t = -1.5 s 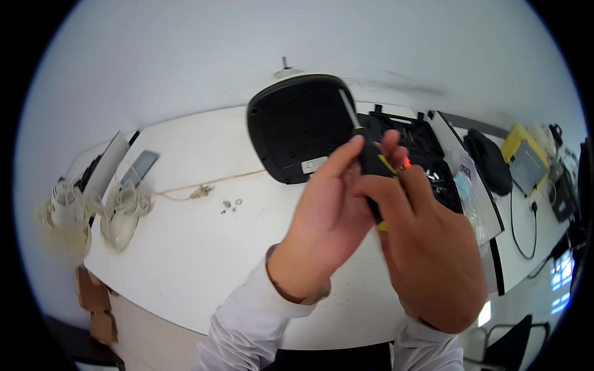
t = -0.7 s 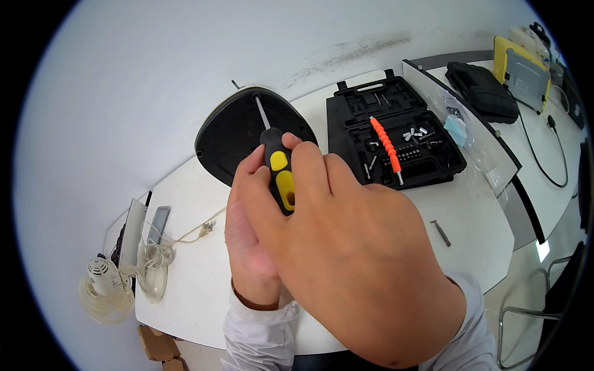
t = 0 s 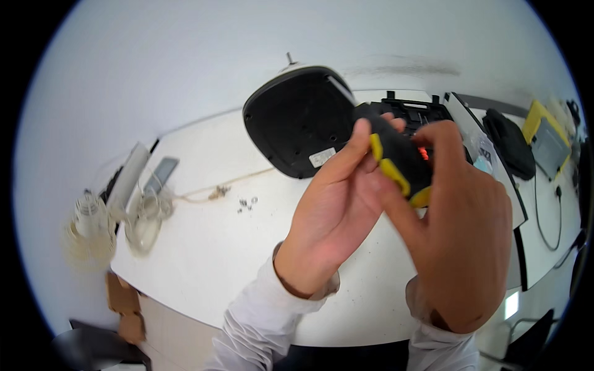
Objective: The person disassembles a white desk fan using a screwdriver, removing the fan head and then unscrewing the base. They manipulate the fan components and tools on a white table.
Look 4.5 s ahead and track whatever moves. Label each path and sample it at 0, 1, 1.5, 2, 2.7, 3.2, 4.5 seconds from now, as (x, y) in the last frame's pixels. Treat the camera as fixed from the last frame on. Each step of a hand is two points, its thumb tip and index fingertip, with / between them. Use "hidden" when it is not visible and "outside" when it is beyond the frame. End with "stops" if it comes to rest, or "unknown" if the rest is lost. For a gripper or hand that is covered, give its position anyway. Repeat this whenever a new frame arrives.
black and yellow screwdriver: (368, 115) (366, 113) (370, 120) (371, 121) (371, 120) (380, 125) (372, 122)
left hand: (355, 120)/(393, 122) (361, 117)/(405, 124) (379, 123)/(411, 132) (378, 131)/(406, 140) (372, 128)/(410, 123) (381, 130)/(415, 132) (370, 123)/(407, 127)
right hand: (394, 192)/(418, 147) (408, 166)/(420, 127) (401, 186)/(420, 132) (419, 197)/(398, 157) (435, 193)/(409, 165) (415, 181)/(437, 148) (401, 194)/(407, 135)

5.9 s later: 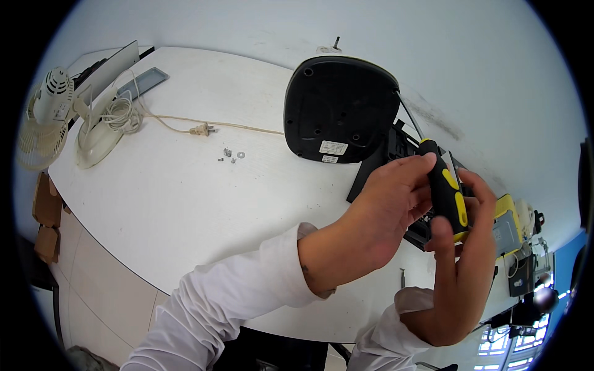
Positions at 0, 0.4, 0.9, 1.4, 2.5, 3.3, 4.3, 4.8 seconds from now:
black and yellow screwdriver: (429, 152) (427, 155) (426, 160) (422, 163) (438, 180) (428, 176) (357, 151) (366, 196)
small metal screw: hidden hidden hidden hidden (398, 95) (318, 168) (253, 155) (232, 160)
left hand: (430, 155)/(443, 167) (425, 157)/(440, 165) (422, 163)/(442, 168) (414, 164)/(441, 170) (438, 187)/(449, 184) (355, 204)/(363, 188) (247, 156)/(254, 152) (229, 162)/(232, 158)
right hand: (429, 215)/(459, 176) (428, 230)/(453, 188) (432, 216)/(463, 185) (415, 235)/(444, 197) (445, 258)/(463, 210) (503, 177)/(483, 171) (431, 138)/(408, 144) (421, 190)/(403, 198)

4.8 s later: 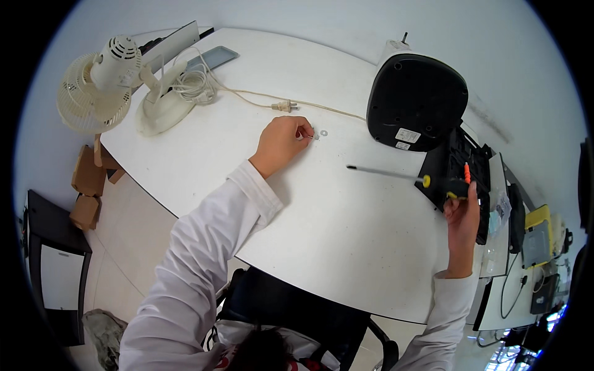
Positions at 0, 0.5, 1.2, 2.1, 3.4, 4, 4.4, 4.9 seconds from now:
black and yellow screwdriver: (432, 183) (445, 190) (389, 198) (342, 83) (435, 242) (428, 258) (449, 243) (452, 206)
white fan body with black base: (417, 101) (417, 101) (417, 101) (417, 101) (417, 101) (423, 111) (428, 114) (430, 112)
left hand: (308, 139)/(310, 135) (309, 141)/(311, 137) (376, 222)/(398, 191) (357, 91)/(345, 85) (370, 142)/(348, 108) (381, 129)/(371, 117) (379, 133)/(370, 126) (380, 130)/(373, 128)
right hand: (477, 182)/(462, 188) (474, 207)/(461, 203) (451, 213)/(428, 213) (246, 239)/(220, 212) (442, 271)/(445, 266) (433, 288)/(437, 285) (449, 279)/(458, 278) (447, 240)/(462, 245)

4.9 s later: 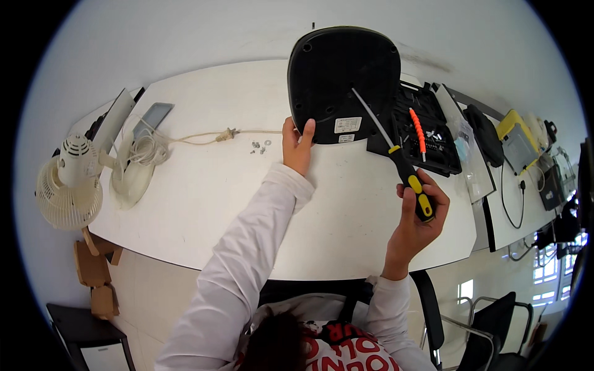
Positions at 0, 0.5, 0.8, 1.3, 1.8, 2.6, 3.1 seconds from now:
black and yellow screwdriver: (397, 156) (376, 146) (376, 148) (377, 145) stops
left hand: (311, 119)/(307, 118) (304, 119)/(301, 116) (300, 119)/(297, 112) (299, 120)/(298, 115) (299, 119)/(298, 113) (296, 119)/(296, 113) (294, 119)/(295, 111)
right hand: (406, 187)/(424, 185) (372, 200)/(406, 179) (364, 198)/(402, 184) (360, 200)/(388, 180) (365, 201)/(389, 184) (361, 199)/(380, 180) (356, 200)/(389, 178)

